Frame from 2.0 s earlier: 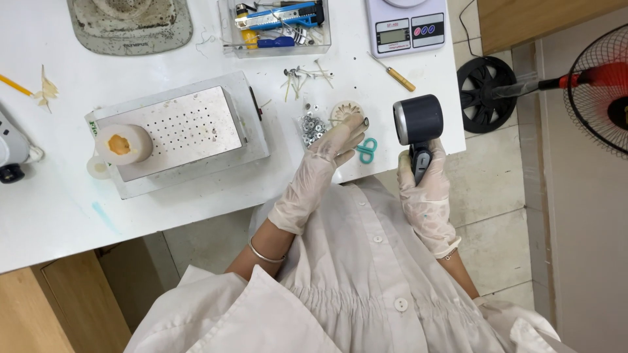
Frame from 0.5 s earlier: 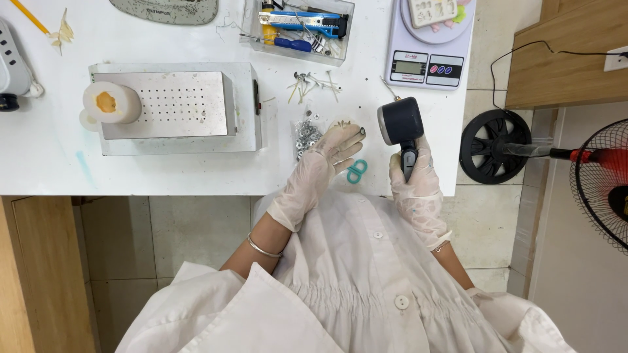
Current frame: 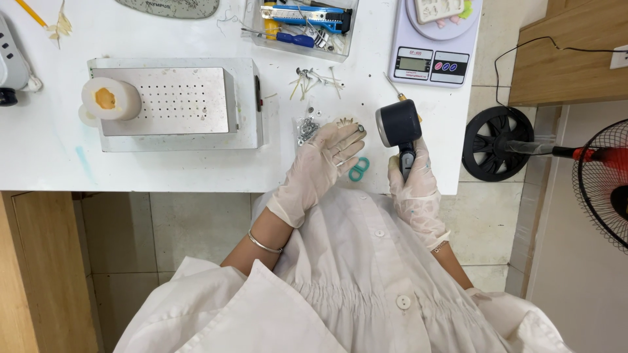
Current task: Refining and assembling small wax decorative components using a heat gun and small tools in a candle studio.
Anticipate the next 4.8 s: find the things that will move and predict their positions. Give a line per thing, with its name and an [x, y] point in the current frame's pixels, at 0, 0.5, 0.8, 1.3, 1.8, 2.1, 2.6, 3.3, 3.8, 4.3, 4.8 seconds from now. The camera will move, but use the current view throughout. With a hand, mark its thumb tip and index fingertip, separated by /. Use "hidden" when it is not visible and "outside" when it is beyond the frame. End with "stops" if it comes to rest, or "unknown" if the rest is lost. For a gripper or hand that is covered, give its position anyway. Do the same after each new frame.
dark handheld mini fan: [400, 131] [397, 131] [389, 133] [395, 135] [403, 121] [404, 123] [402, 123] [389, 129] [382, 141] stops
clear bag of metal wick tabs: [307, 130] [307, 130] [307, 130] [307, 130] [307, 130] [307, 130] [307, 130] [307, 130] [307, 165] [275, 175] [267, 175]
short candle wick with metal tab: [359, 128] [356, 131] [355, 145] [356, 140] [315, 97] [320, 104] [327, 115] stops
left hand: [329, 127]/[351, 123] [334, 130]/[351, 128] [335, 141]/[354, 142] [346, 139]/[357, 139] [340, 129]/[323, 102] [333, 117]/[324, 85] [314, 122]/[307, 97] [312, 131]/[299, 117] [309, 162]/[302, 153] [290, 175]/[281, 169] [288, 172]/[279, 166]
right hand: [392, 162]/[417, 133] [391, 160]/[417, 131] [387, 163]/[409, 132] [390, 166]/[412, 131] [392, 151]/[413, 128] [392, 149]/[410, 131] [391, 149]/[412, 126] [386, 159]/[411, 121] [334, 127]/[326, 116] [323, 119]/[320, 117] [321, 121]/[322, 117]

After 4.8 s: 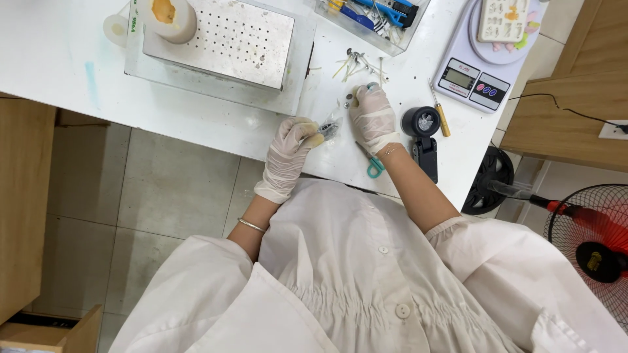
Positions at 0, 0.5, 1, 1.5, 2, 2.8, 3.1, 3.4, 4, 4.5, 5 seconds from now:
clear bag of metal wick tabs: [329, 128] [329, 132] [339, 133] [340, 135] [341, 122] [354, 62] [369, 42] [374, 42] [373, 51] [356, 104] [343, 133]
left hand: [321, 140]/[315, 131] [328, 145]/[324, 135] [330, 146]/[329, 136] [331, 149]/[331, 137] [333, 144]/[331, 133] [329, 131]/[333, 118] [336, 128]/[338, 114] [337, 128]/[338, 116] [335, 131]/[335, 121] [334, 139]/[331, 133] [328, 145]/[325, 141]
right hand: [357, 100]/[359, 97] [341, 133]/[338, 126] [345, 142]/[340, 138] [345, 139]/[343, 134] [346, 133]/[344, 128] [354, 121]/[353, 112] [356, 126]/[353, 116] [351, 123]/[350, 113] [352, 127]/[344, 104] [342, 140]/[341, 123] [340, 158]/[339, 134]

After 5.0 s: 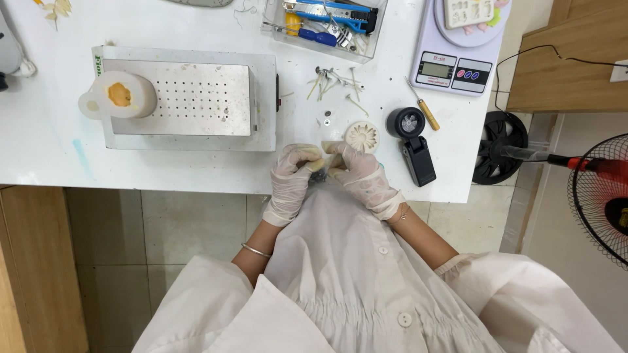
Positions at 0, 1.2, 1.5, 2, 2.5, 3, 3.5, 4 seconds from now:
clear bag of metal wick tabs: [319, 174] [312, 182] [314, 175] [318, 172] [320, 169] [306, 169] [295, 234] outside
left hand: [319, 162]/[315, 159] [302, 178]/[298, 173] [304, 174]/[300, 169] [310, 173]/[305, 168] [308, 177]/[303, 173] [300, 182]/[293, 177] [288, 245]/[282, 242] outside
right hand: [334, 171]/[328, 148] [328, 124]/[329, 122] [337, 123]/[340, 117] [329, 161]/[321, 149] [352, 138]/[348, 127] [327, 168]/[320, 161] [299, 223]/[294, 219] outside

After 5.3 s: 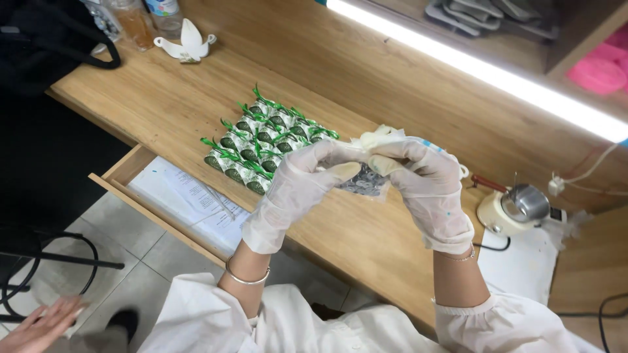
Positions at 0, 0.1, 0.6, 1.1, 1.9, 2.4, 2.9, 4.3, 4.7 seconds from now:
clear bag of metal wick tabs: [364, 177] [348, 134] hidden hidden hidden hidden hidden hidden hidden
left hand: [354, 170]/[357, 153] [338, 128]/[342, 117] unknown
right hand: [378, 162]/[377, 152] [384, 118]/[388, 101] [365, 118]/[359, 101] [388, 164]/[385, 146] [377, 177]/[378, 157] [369, 209]/[369, 192] [347, 236]/[368, 219] outside outside

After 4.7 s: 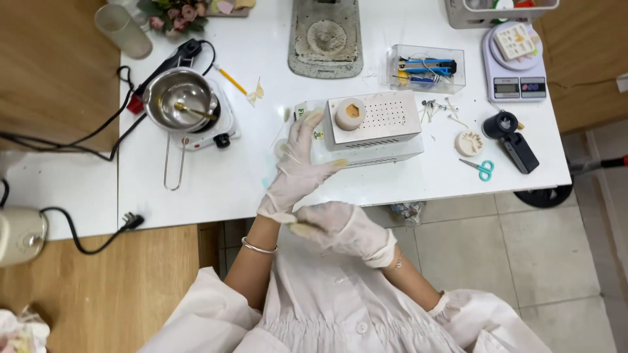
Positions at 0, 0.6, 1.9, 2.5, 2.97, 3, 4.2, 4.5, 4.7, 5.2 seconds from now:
white silicone mold with orange wax: [349, 113] [340, 127] [339, 125] [338, 126] [337, 125] [337, 125] [333, 123] [333, 121] stops
left hand: [344, 162]/[315, 109] [348, 146]/[336, 107] [335, 119]/[329, 118] [330, 121]/[325, 118] [328, 118]/[322, 116] [328, 119]/[321, 116] [338, 125]/[324, 106] [339, 127]/[323, 105] [339, 127]/[323, 103] [337, 131]/[325, 109]
right hand: [300, 233]/[304, 229] [363, 134]/[349, 97] [348, 110]/[344, 115] [348, 110]/[344, 117] [346, 110]/[342, 114] [346, 109]/[342, 113] [341, 106]/[341, 104] [341, 106]/[340, 103] [340, 108]/[338, 100] [335, 125]/[331, 109]

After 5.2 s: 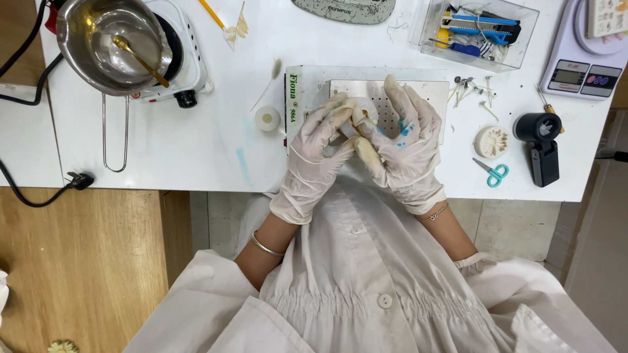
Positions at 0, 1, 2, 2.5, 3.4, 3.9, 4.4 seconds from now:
dark handheld mini fan: [540, 141] [540, 141] [455, 145] [429, 147] [421, 148] [411, 149] [413, 138]
white silicone mold with orange wax: [360, 115] [355, 125] [366, 137] [375, 132] [368, 135] [362, 139] [362, 140]
left hand: [358, 142]/[349, 110] [362, 145]/[348, 114] [386, 159]/[357, 107] [384, 150]/[364, 107] [379, 154]/[358, 109] [373, 156]/[351, 112] [376, 157]/[352, 115]
right hand: [356, 142]/[357, 116] [550, 144]/[620, 126] [456, 177]/[499, 140] [423, 175]/[455, 147] [399, 178]/[429, 162] [395, 183]/[420, 159] [397, 174]/[421, 155]

